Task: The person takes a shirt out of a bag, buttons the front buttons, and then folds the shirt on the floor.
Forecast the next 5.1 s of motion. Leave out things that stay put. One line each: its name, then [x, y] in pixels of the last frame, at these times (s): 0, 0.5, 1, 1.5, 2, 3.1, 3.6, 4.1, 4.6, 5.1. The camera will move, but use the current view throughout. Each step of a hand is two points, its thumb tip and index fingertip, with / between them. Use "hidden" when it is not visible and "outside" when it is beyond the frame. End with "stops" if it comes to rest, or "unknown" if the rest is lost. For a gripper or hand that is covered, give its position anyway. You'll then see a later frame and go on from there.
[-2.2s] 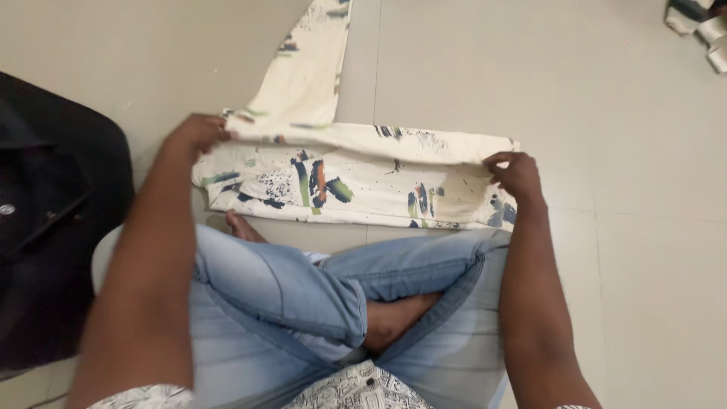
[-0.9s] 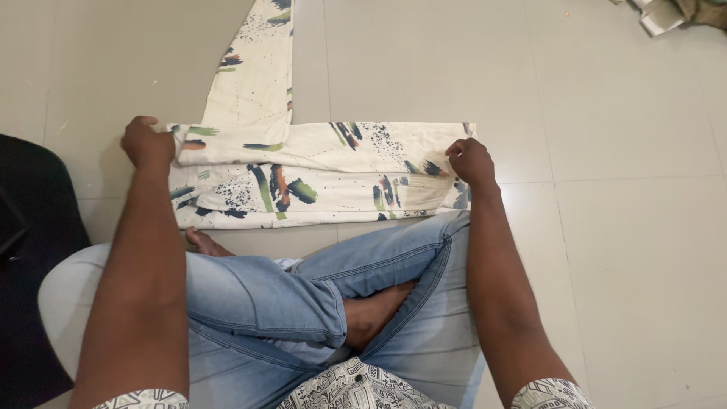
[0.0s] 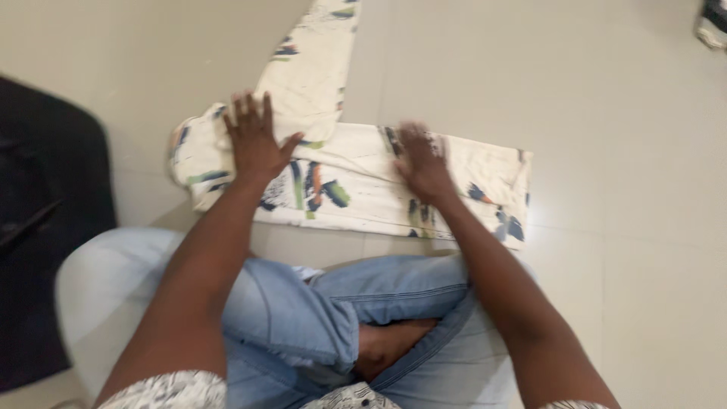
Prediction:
cream shirt with paint-stroke print: [346, 176] [340, 170] [349, 171] [339, 170] [345, 175] [346, 194] [358, 182] [356, 183] [350, 171] [378, 165]
left hand: [299, 134]/[262, 94] [300, 136]/[267, 100] [302, 138]/[267, 101] [332, 39]/[291, 4] [366, 64]/[364, 53] [252, 202]/[267, 146] [251, 194]/[264, 156] [252, 157]/[254, 149] [254, 117]/[253, 118] [379, 171]/[364, 137]
right hand: [394, 162]/[405, 128] [493, 143]/[514, 121] [414, 179]/[430, 156] [408, 152]/[416, 141] [443, 123]/[427, 126] [353, 353]/[328, 351] [481, 163]/[483, 157] [506, 165]/[506, 158] [510, 158]/[515, 153] [458, 177]/[487, 145]

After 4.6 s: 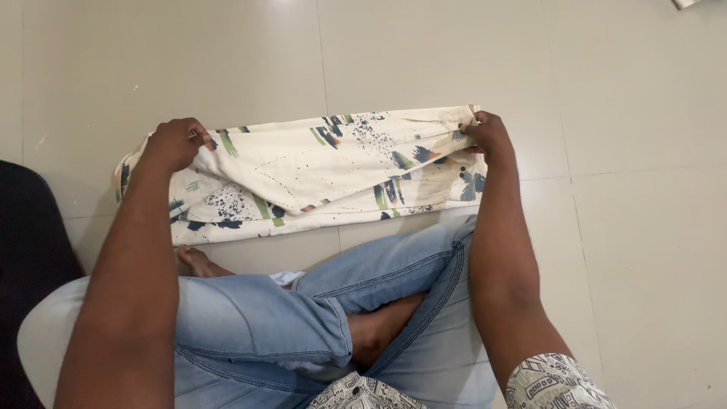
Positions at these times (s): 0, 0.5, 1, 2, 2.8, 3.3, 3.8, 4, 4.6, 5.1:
cream shirt with paint-stroke print: [309, 173] [336, 161] [309, 171] [329, 168] [323, 170] [320, 168] [331, 160] [322, 162] [315, 163] [322, 162]
left hand: [201, 138]/[200, 140] [335, 167]/[314, 136] [223, 141]/[188, 128] [316, 157]/[293, 128] [325, 160]/[303, 128] [253, 152]/[226, 123] [331, 168]/[312, 137] [289, 159]/[261, 131] [270, 159]/[240, 130] [271, 159]/[241, 132]
right hand: [461, 129]/[466, 123] [417, 157]/[439, 120] [410, 153]/[428, 121] [371, 149]/[376, 115] [437, 126]/[456, 99] [397, 146]/[405, 114] [398, 142]/[406, 111] [399, 142]/[406, 111] [356, 152]/[358, 118] [422, 125]/[433, 101]

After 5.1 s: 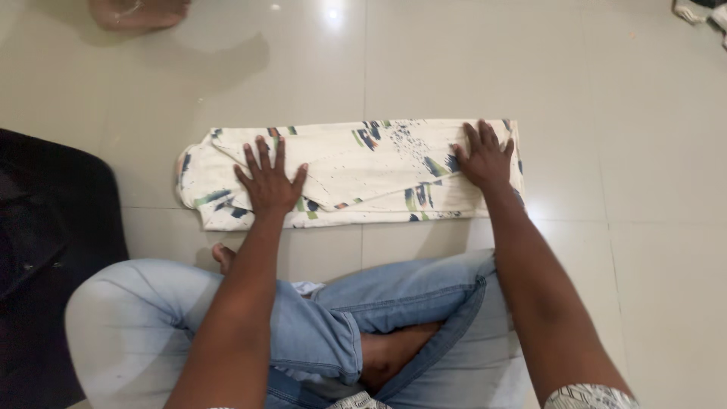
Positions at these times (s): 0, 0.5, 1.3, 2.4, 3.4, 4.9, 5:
cream shirt with paint-stroke print: [352, 173] [363, 178] [362, 188] [364, 184] [367, 179] [315, 180] [315, 180]
left hand: [305, 165]/[280, 137] [367, 153]/[351, 122] [372, 212]/[356, 179] [382, 217]/[367, 183] [385, 189]/[362, 155] [342, 168]/[350, 167] [341, 171]/[350, 167]
right hand: [455, 145]/[468, 123] [404, 157]/[407, 129] [425, 197]/[438, 166] [446, 173]/[451, 165] [508, 157]/[515, 161] [444, 137]/[446, 133] [422, 144]/[431, 128]

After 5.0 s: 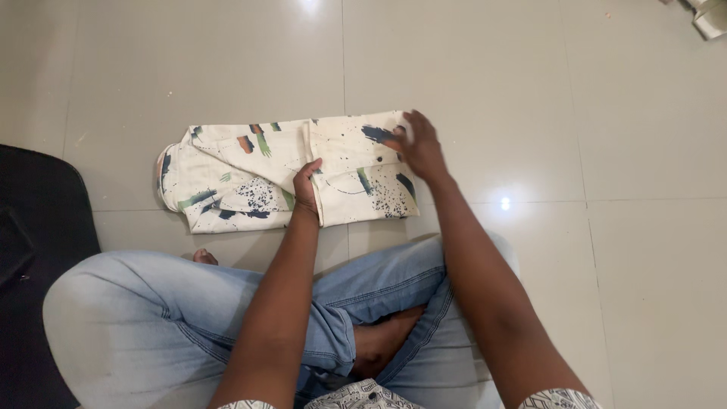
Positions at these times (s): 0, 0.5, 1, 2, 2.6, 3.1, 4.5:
cream shirt with paint-stroke print: [291, 173] [291, 174] [290, 176] [378, 167] [350, 160] [359, 156] [364, 197]
left hand: [317, 162]/[327, 158] [320, 154]/[331, 147] [325, 161]/[317, 146] [338, 150]/[352, 147] [321, 153]/[317, 139] [323, 147]/[327, 146] [382, 276]/[376, 240]
right hand: [397, 131]/[406, 115] [375, 143]/[385, 117] [397, 140]/[411, 135] [416, 126]/[421, 123] [366, 151]/[377, 128] [389, 148]/[385, 130] [352, 224]/[372, 202]

